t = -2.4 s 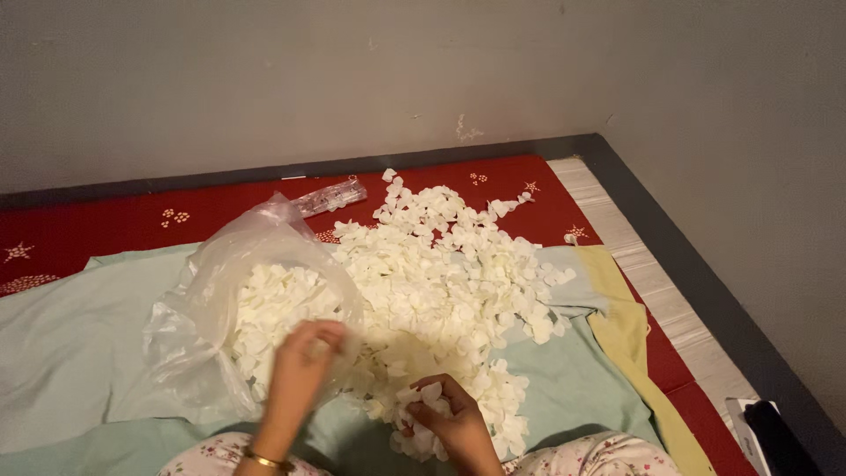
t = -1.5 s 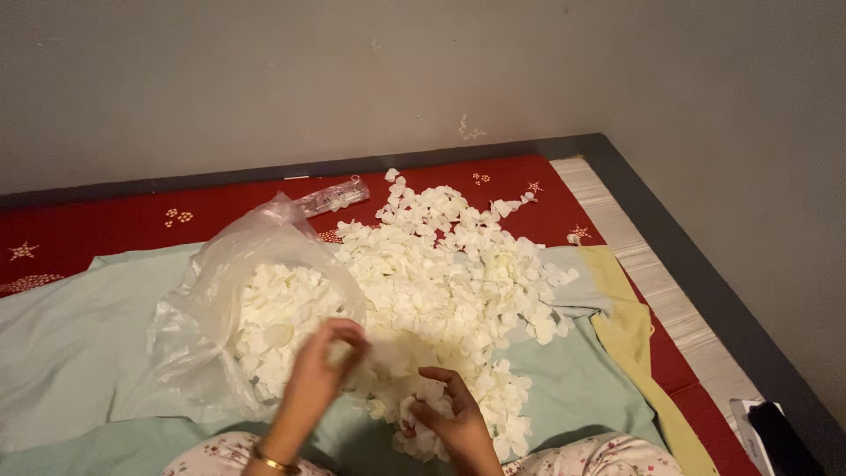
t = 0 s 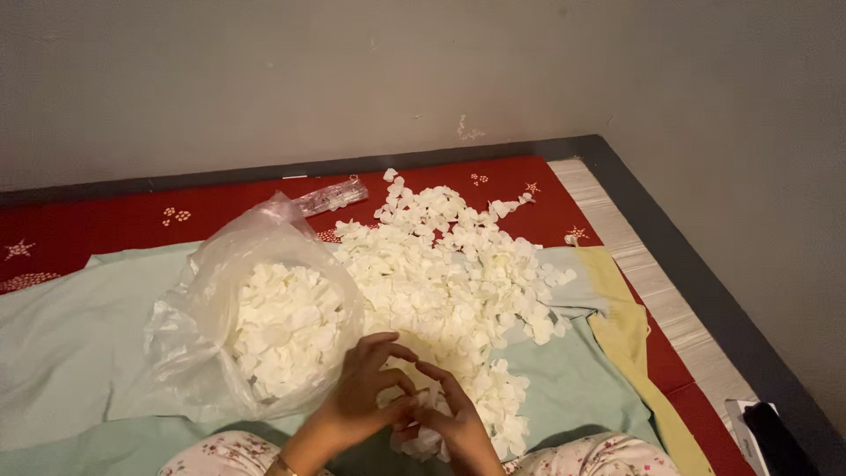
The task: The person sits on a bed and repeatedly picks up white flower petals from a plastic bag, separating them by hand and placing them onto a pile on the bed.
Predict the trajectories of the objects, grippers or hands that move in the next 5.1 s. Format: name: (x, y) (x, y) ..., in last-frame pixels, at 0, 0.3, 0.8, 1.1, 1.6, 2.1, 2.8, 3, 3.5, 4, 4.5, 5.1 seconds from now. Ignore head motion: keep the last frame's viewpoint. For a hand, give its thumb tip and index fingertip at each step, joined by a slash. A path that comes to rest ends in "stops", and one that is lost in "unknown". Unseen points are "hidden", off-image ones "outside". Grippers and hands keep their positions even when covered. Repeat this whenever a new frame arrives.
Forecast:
handful of white petals: (426, 405) (429, 418) (430, 426) (437, 417) (429, 433) (446, 425) (418, 417) (410, 414) (390, 408) hidden hidden hidden
handful of white petals: hidden hidden hidden hidden hidden hidden hidden hidden hidden hidden (457, 332) (459, 381)
left hand: (407, 404)/(404, 394) (339, 340)/(335, 333) (302, 317)/(301, 314) (363, 346)/(358, 322) (423, 425)/(428, 408) (340, 327)/(321, 305) (359, 344)/(363, 332) (302, 321)/(294, 301) (396, 417)/(393, 395) (304, 317)/(294, 292) (345, 340)/(350, 325) (448, 396)/(445, 383)
right hand: (417, 411)/(417, 368) (415, 409)/(411, 372) (422, 401)/(413, 393) (444, 380)/(424, 374) (459, 372)/(421, 366) (458, 375)/(425, 373) (431, 387)/(411, 387) (407, 454)/(415, 444) (399, 425)/(408, 433) (424, 334)/(430, 318) (465, 330)/(462, 322) (457, 388)/(447, 377)

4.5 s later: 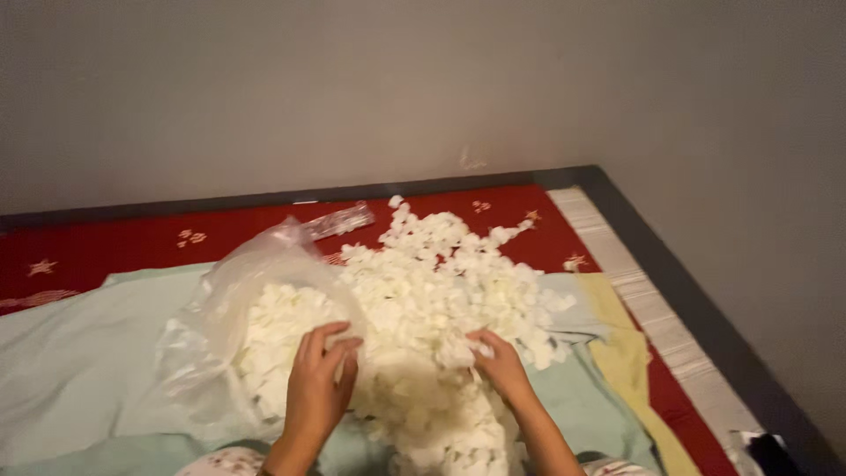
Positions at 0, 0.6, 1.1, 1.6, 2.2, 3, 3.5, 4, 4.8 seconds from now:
clear plastic bag of white petals: (264, 328) (264, 328) (264, 328) (264, 328) (281, 325) (286, 340) stops
handful of white petals: (461, 352) (462, 400) (461, 383) (490, 400) (490, 410) (493, 406) (491, 414) (496, 410) (490, 427)
left hand: (353, 356)/(358, 341) (451, 414)/(448, 401) (417, 380)/(422, 383) (359, 334)/(353, 335) (239, 353)/(219, 308) (435, 444)/(435, 434) (484, 427)/(474, 425) (399, 393)/(402, 391) (493, 448)/(480, 435)
right hand: (469, 351)/(466, 342) (460, 407)/(451, 397) (474, 391)/(466, 388) (502, 396)/(502, 380) (499, 398)/(499, 400) (505, 407)/(497, 398) (501, 415)/(495, 402) (506, 410)/(503, 395) (495, 427)/(483, 416)

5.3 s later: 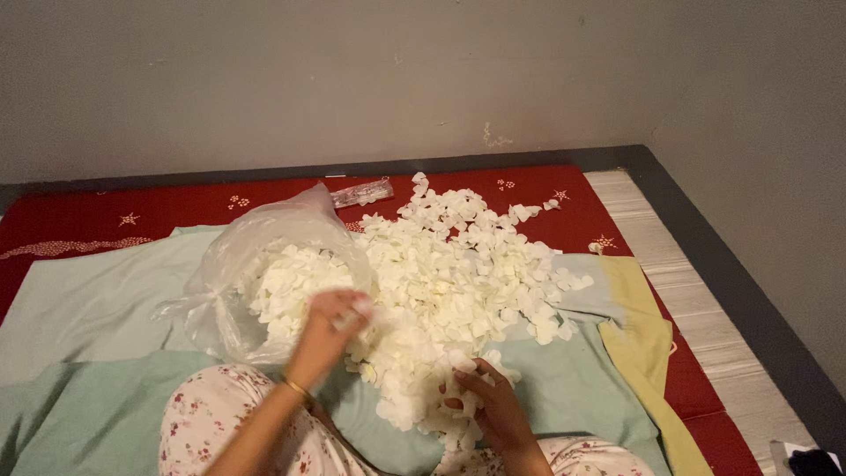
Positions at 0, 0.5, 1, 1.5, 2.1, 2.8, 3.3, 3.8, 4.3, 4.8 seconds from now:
handful of white petals: (459, 372) (446, 370) (444, 381) (451, 387) (445, 399) (445, 402) (445, 398) stops
left hand: (367, 316)/(362, 313) (419, 363)/(423, 342) (429, 359)/(425, 365) (346, 293)/(344, 290) (435, 394)/(432, 384) (303, 289)/(292, 271) (413, 376)/(410, 377) (299, 280)/(294, 257) (415, 375)/(413, 375) (393, 356)/(393, 360)
right hand: (463, 372)/(462, 361) (452, 375)/(448, 369) (448, 378)/(446, 373) (454, 372)/(450, 373) (436, 395)/(436, 400) (434, 397)/(431, 399) (433, 396)/(435, 387) (436, 394)/(439, 386) (435, 397)/(437, 383) (442, 391)/(441, 383)

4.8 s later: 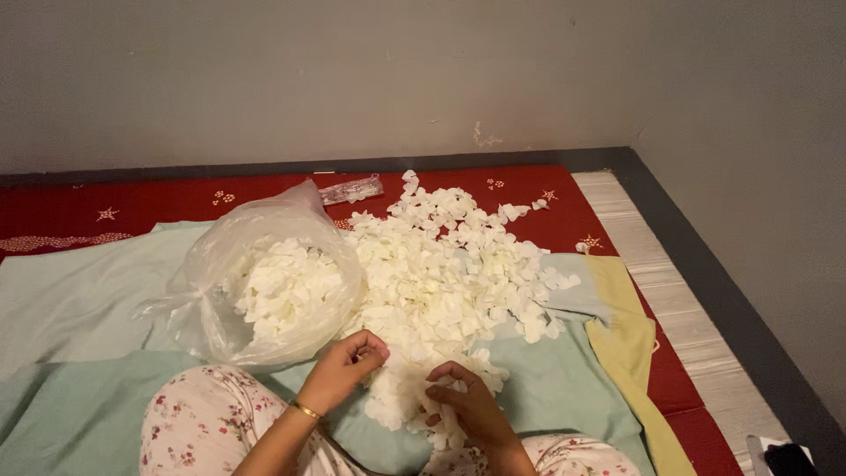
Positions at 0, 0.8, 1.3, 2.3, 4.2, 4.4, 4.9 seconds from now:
handful of white petals: (439, 394) (439, 393) (441, 392) (451, 387) (463, 371) stops
left hand: (382, 355)/(382, 359) (401, 374)/(400, 365) (399, 373)/(395, 373) (410, 362)/(413, 349) (386, 345)/(386, 332) (444, 387)/(438, 373) (433, 376)/(429, 371)
right hand: (431, 390)/(430, 382) (433, 386)/(428, 379) (433, 386)/(431, 381) (443, 372)/(442, 373) (491, 347)/(454, 346) (483, 347)/(441, 348) (481, 347)/(442, 348)

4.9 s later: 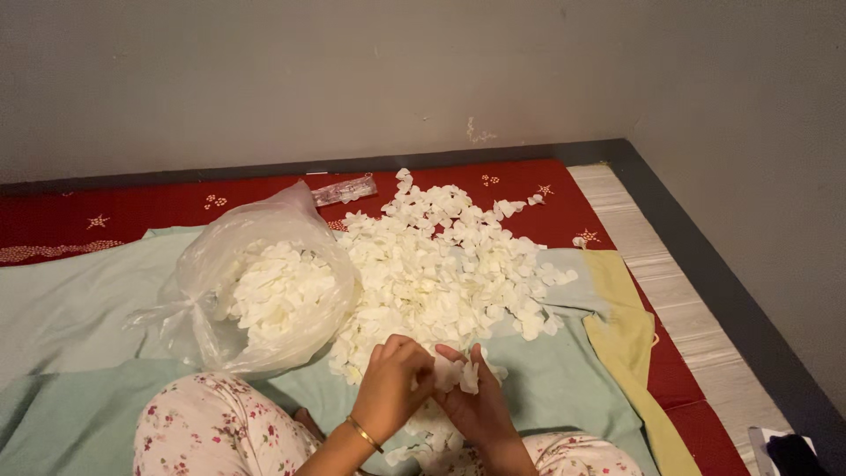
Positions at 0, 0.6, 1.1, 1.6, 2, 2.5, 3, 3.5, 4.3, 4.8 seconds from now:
handful of white petals: (455, 374) (456, 372) (462, 384) (451, 380) (452, 372) (475, 370) (443, 383) stops
left hand: (430, 379)/(426, 374) (267, 268)/(259, 261) (465, 391)/(454, 381) (417, 364)/(414, 368) (411, 365)/(408, 362) (314, 317)/(312, 313) (409, 393)/(413, 367) (346, 336)/(345, 333) (412, 362)/(411, 360) (335, 317)/(327, 296)
right hand: (479, 348)/(440, 350) (483, 345)/(441, 349) (474, 354)/(448, 358) (438, 373)/(441, 374) (445, 367)/(447, 372) (488, 347)/(469, 348) (461, 354)/(429, 359) (455, 355)/(420, 360) stops

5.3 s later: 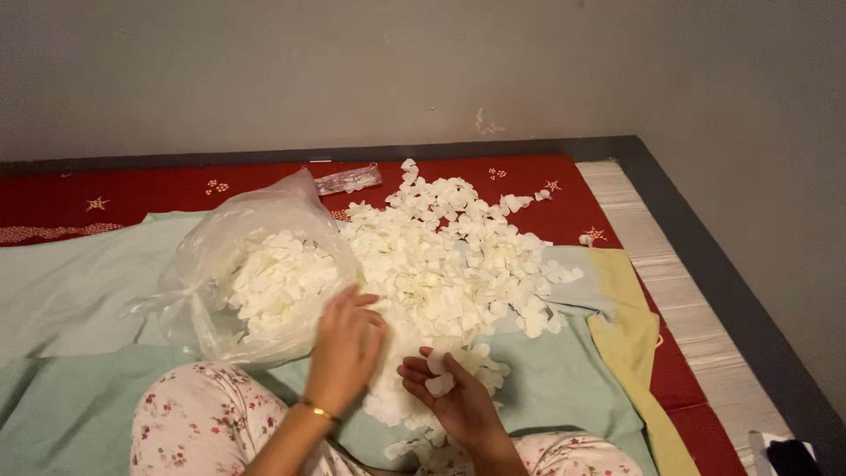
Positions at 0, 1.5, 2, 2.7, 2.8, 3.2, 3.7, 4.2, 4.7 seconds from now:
handful of white petals: (439, 373) (417, 396) hidden hidden hidden hidden hidden hidden hidden
handful of white petals: hidden hidden hidden (464, 347) (463, 345) (473, 348) (458, 350) (443, 359) (427, 358)
left hand: (387, 342)/(385, 339) (389, 384)/(396, 378) (253, 322)/(243, 283) (439, 382)/(434, 336) (436, 377)/(437, 340) (403, 344)/(395, 339) (287, 302)/(277, 281) (394, 349)/(390, 348) (316, 306)/(315, 298)
right hand: (450, 356)/(423, 354) (458, 358)/(410, 357) (434, 356)/(439, 324) (478, 343)/(467, 330) (476, 343)/(467, 330) (477, 345)/(475, 333) (458, 351)/(455, 337) (439, 364)/(436, 348) (430, 371)/(427, 356)

